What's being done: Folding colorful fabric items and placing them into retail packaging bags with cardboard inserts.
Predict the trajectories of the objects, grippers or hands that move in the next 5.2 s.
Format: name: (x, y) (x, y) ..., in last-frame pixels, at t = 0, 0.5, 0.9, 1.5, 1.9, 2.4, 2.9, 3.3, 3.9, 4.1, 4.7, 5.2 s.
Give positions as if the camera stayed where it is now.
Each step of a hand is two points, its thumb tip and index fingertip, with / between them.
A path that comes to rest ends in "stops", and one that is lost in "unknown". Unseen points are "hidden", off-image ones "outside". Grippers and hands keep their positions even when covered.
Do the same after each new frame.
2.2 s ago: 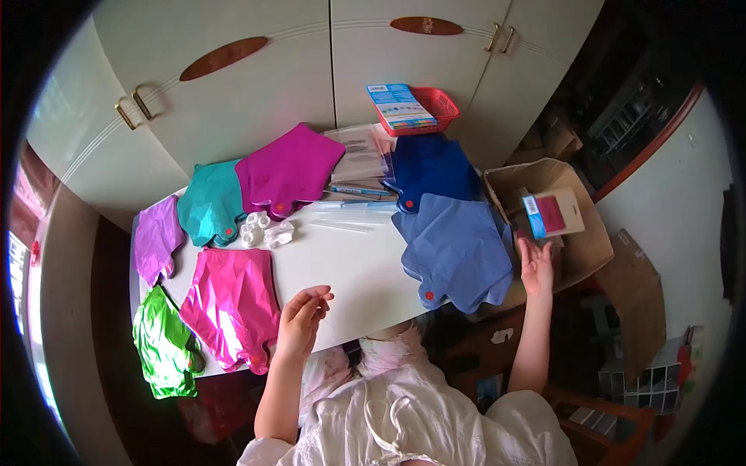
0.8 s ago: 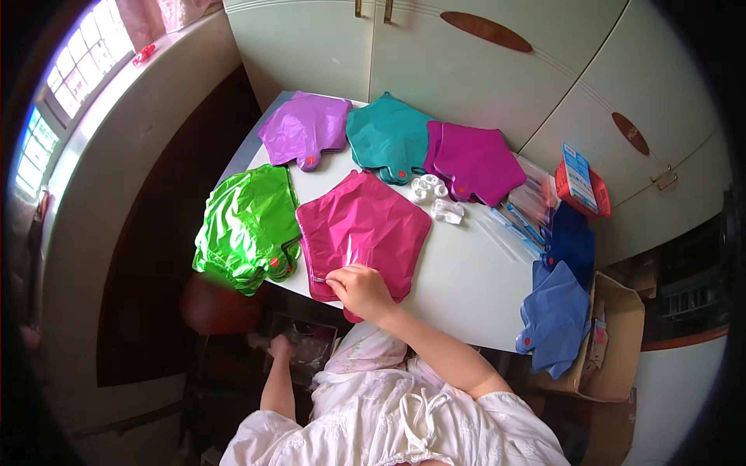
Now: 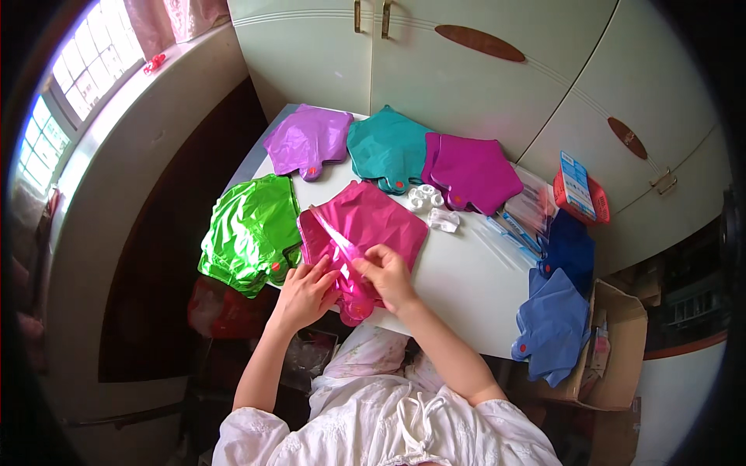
pink foil star balloon: (367, 242) (516, 195) (465, 292) stops
bunch of foil star balloons with a light blue one on top: (554, 325) (554, 325) (554, 325) (554, 325) (554, 325) (554, 325) (560, 324) (569, 329) (659, 333) (637, 279) (573, 243) (574, 244)
left hand: (338, 290)/(336, 273) (342, 301)/(331, 275) (396, 299)/(405, 274) (441, 302)/(454, 280) (470, 312)/(482, 290) (500, 320)/(509, 305) (509, 327)/(524, 309) (511, 326)/(521, 320) (509, 328)/(520, 321) (506, 331)/(519, 322) (507, 326)/(520, 317) (535, 245)/(545, 230)
right hand: (355, 259)/(358, 256) (564, 212)/(558, 210) (418, 335)/(423, 325) (473, 325)/(479, 311) (519, 326)/(527, 321) (516, 317)/(519, 317) (527, 313)/(529, 316) (590, 338)/(591, 339) (684, 332)/(687, 333) (623, 266)/(622, 258) (537, 242)/(539, 244) (540, 241)/(544, 243)

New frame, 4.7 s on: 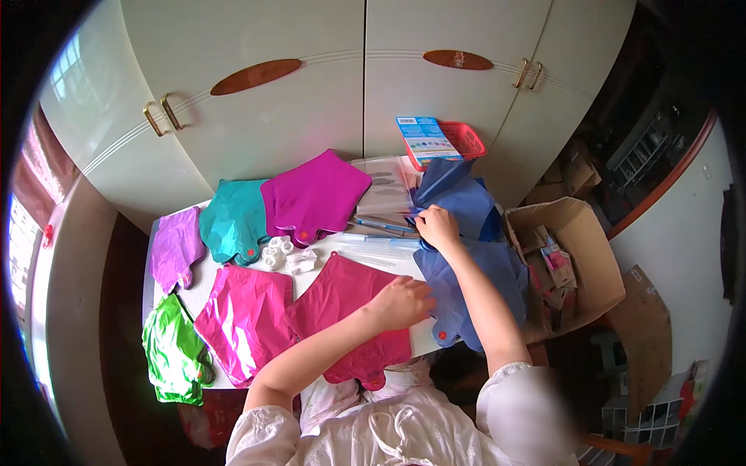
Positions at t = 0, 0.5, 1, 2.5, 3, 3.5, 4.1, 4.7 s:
bunch of foil star balloons with a light blue one on top: (455, 198) (457, 197) (467, 198) (342, 183) (326, 189) (333, 182) (374, 78) (239, 211)
left hand: (423, 317)/(432, 302) (411, 226)/(413, 206) (419, 231)/(424, 222) (274, 224)/(272, 220) (274, 233)/(275, 222) (294, 230)/(295, 223) (297, 233)/(299, 224) (219, 268)/(219, 266)
right hand: (417, 218)/(422, 219) (421, 215)/(428, 213) (437, 206)/(436, 206) (298, 207)/(302, 208) (290, 219)/(296, 217) (300, 201)/(304, 201) (353, 79)/(355, 71) (235, 259)/(237, 251)

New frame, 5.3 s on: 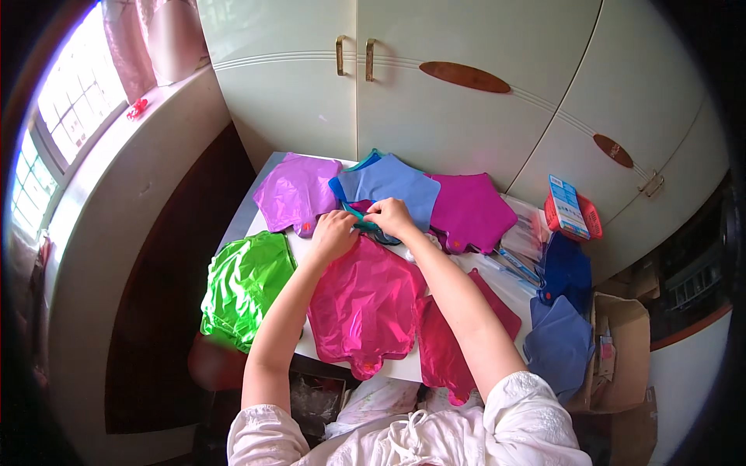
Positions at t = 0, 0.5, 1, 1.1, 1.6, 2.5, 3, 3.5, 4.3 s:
bunch of foil star balloons with a light blue one on top: (389, 190) (424, 143) (396, 102) (345, 112) (297, 183) (291, 184) (293, 181) (296, 169) (257, 269)
left hand: (357, 231)/(356, 220) (367, 234)/(367, 225) (351, 246)/(353, 232) (282, 363)/(274, 354) outside (275, 232)/(279, 222) (283, 233)/(279, 211) (283, 232)/(286, 220) (232, 306)/(227, 290)
right hand: (363, 217)/(367, 214) (439, 137)/(442, 141) (389, 124)/(383, 118) (336, 152)/(327, 147) (286, 226)/(288, 224) (281, 213)/(286, 210) (285, 209)/(291, 205) (305, 172)/(313, 172) (248, 309)/(246, 311)

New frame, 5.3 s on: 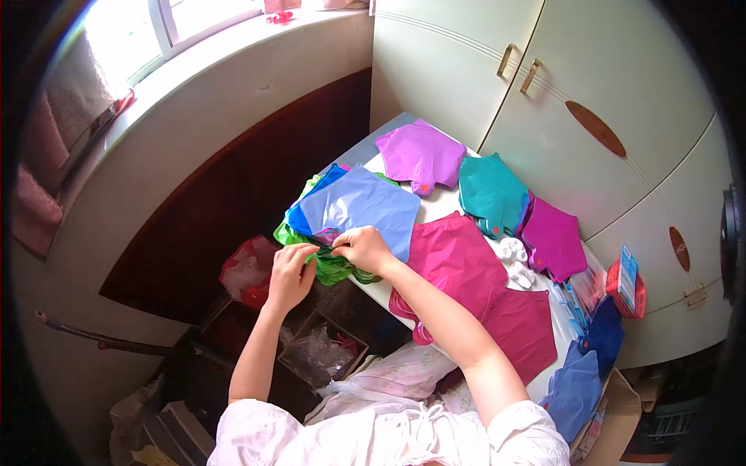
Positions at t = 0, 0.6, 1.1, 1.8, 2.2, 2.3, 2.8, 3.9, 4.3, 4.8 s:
bunch of foil star balloons with a light blue one on top: (361, 213) (361, 213) (362, 211) (403, 160) (517, 172) (539, 179) (572, 225) (472, 335) (515, 348) (502, 338)
left hand: (312, 260)/(314, 249) (317, 255)/(314, 244) (305, 232)/(294, 214) (313, 237)/(317, 220) (326, 237)/(317, 220) (327, 236)/(319, 217) (391, 243)/(387, 221) (424, 355)/(433, 343) (481, 348)/(488, 341) (441, 377)/(443, 362)
right hand: (335, 250)/(335, 245) (332, 253)/(330, 245) (333, 246)/(332, 241) (435, 170)/(435, 168) (555, 164)/(555, 161) (574, 179)/(576, 174) (603, 239)/(607, 232) (525, 394)/(548, 357) (549, 360)/(568, 352) (528, 350)/(554, 336)

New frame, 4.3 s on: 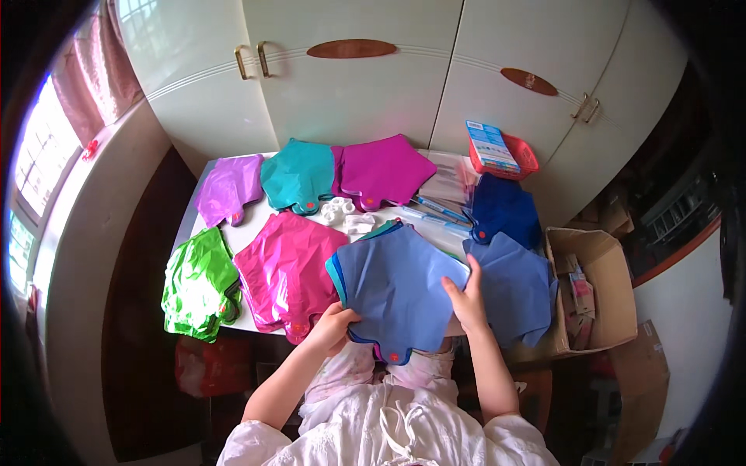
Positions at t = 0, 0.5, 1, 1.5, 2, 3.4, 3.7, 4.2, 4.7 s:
pink foil star balloon: (375, 286) (375, 286) (402, 249) (409, 252) hidden hidden hidden hidden hidden
bunch of foil star balloons with a light blue one on top: (396, 291) (387, 289) (379, 313) (387, 311) (390, 313) (394, 312) (396, 313) (393, 304) (393, 302)
left hand: (359, 313)/(365, 302) (350, 358)/(346, 345) (374, 359)/(381, 352) (388, 361)/(403, 360) (387, 366)/(390, 361) (386, 355)/(399, 358) (396, 360)/(407, 365) (385, 342)/(402, 352) (389, 341)/(406, 352)
right hand: (443, 278)/(464, 256) (422, 281)/(439, 252) (415, 303)/(426, 269) (422, 240)/(423, 239) (404, 258)/(411, 247) (399, 239)/(404, 245) (399, 240)/(404, 244) (395, 236)/(405, 235) (417, 265)/(425, 258)

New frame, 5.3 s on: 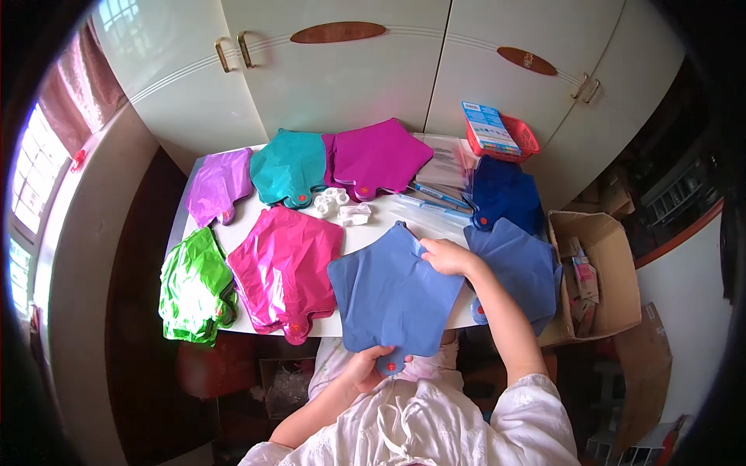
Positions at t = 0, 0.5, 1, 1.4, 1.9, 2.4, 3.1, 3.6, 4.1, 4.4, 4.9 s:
pink foil star balloon: hidden hidden hidden hidden hidden hidden (375, 266) (383, 279) (384, 299) stops
bunch of foil star balloons with a light blue one on top: (394, 294) (396, 294) (394, 296) (392, 291) (392, 288) (393, 288) (408, 288) stops
left hand: (390, 342)/(401, 342) (390, 340)/(400, 352) (391, 339)/(400, 348) (394, 333)/(404, 341) (395, 334)/(406, 339) (355, 301)/(350, 299) (382, 301)/(376, 294) (388, 302)/(384, 292) (377, 293)/(379, 264) (381, 298)/(383, 263) unknown
right hand: (423, 255)/(423, 249) (410, 242)/(414, 233) (397, 223)/(396, 225) (388, 272)/(385, 259) (385, 272)/(385, 256) (384, 274)/(379, 256) (381, 280)/(377, 256) (391, 265)/(397, 258) (394, 264)/(399, 259) (395, 263)/(401, 260) (388, 288)/(395, 269)

